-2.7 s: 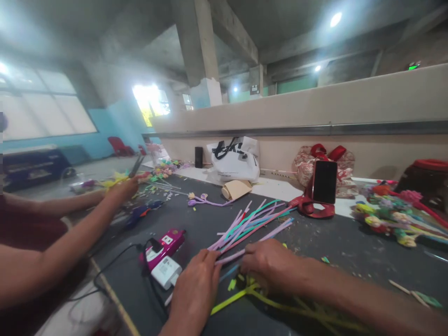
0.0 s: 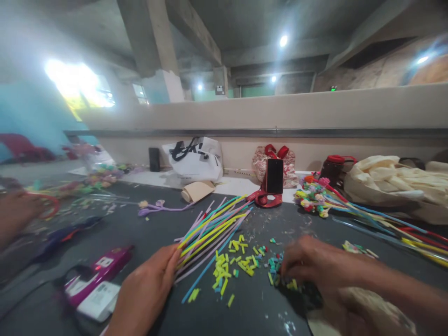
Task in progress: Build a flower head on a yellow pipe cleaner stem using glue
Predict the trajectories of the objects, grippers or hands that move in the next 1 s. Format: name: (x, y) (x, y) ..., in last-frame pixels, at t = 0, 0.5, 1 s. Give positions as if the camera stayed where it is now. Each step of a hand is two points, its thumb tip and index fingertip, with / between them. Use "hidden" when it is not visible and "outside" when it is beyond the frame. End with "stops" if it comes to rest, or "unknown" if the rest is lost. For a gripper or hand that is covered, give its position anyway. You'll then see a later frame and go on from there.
yellow pipe cleaner stem with coiled tip: (203, 240) (200, 251) (196, 269)
yellow pipe cleaner stem with coiled tip: (204, 230) (201, 239) (196, 254)
right hand: (292, 272)/(288, 280) (376, 295)/(369, 301) outside

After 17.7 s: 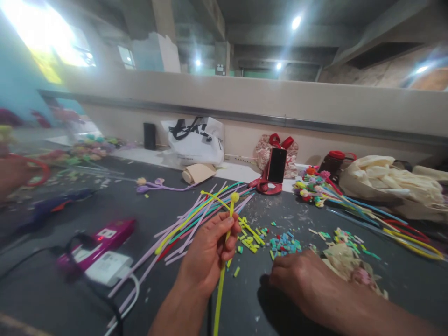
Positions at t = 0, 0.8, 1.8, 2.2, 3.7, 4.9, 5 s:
yellow pipe cleaner stem with coiled tip: (226, 247) (224, 247) (242, 248) (261, 252) (282, 261) (263, 253) (262, 253)
short yellow pipe cleaner piece: hidden (243, 222) (257, 233) (286, 240) (300, 248) (285, 255) (285, 257)
left hand: (235, 220)/(237, 221) (233, 219)/(236, 221) (253, 230)/(252, 236) (274, 246)/(269, 250) (288, 262)/(286, 266) (290, 261)/(279, 263) (289, 261)/(279, 265)
right hand: (289, 284)/(282, 296) (241, 247)/(237, 252) (259, 234)/(260, 237) (288, 240)/(286, 244) (303, 254)/(309, 264) (291, 259)/(296, 272) (290, 261)/(296, 274)

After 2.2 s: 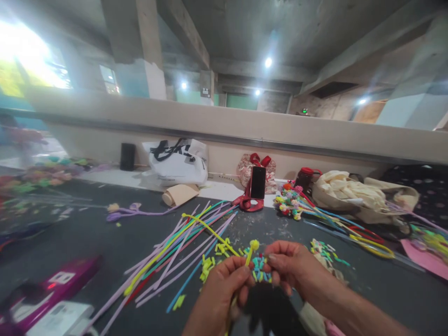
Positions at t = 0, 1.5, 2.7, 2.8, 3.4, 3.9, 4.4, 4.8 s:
yellow pipe cleaner stem with coiled tip: (242, 275) (263, 282) (244, 276) (243, 276) (246, 277) (245, 271) (244, 277) (244, 278)
short yellow pipe cleaner piece: (265, 259) (278, 265) (264, 275) (264, 277) (268, 284) stops
left hand: (254, 266)/(250, 272) (268, 281)/(268, 286) (268, 280)/(260, 284) (267, 280)/(260, 286) (270, 283)/(258, 292) (263, 272)/(259, 291) (267, 279)/(259, 288) (268, 280)/(261, 289)
right hand: (266, 258)/(265, 262) (281, 271)/(286, 280) (271, 278)/(275, 291) (269, 280)/(275, 293) (271, 283)/(274, 294) (268, 275)/(270, 288) (267, 277)/(271, 293) (266, 278)/(271, 292)

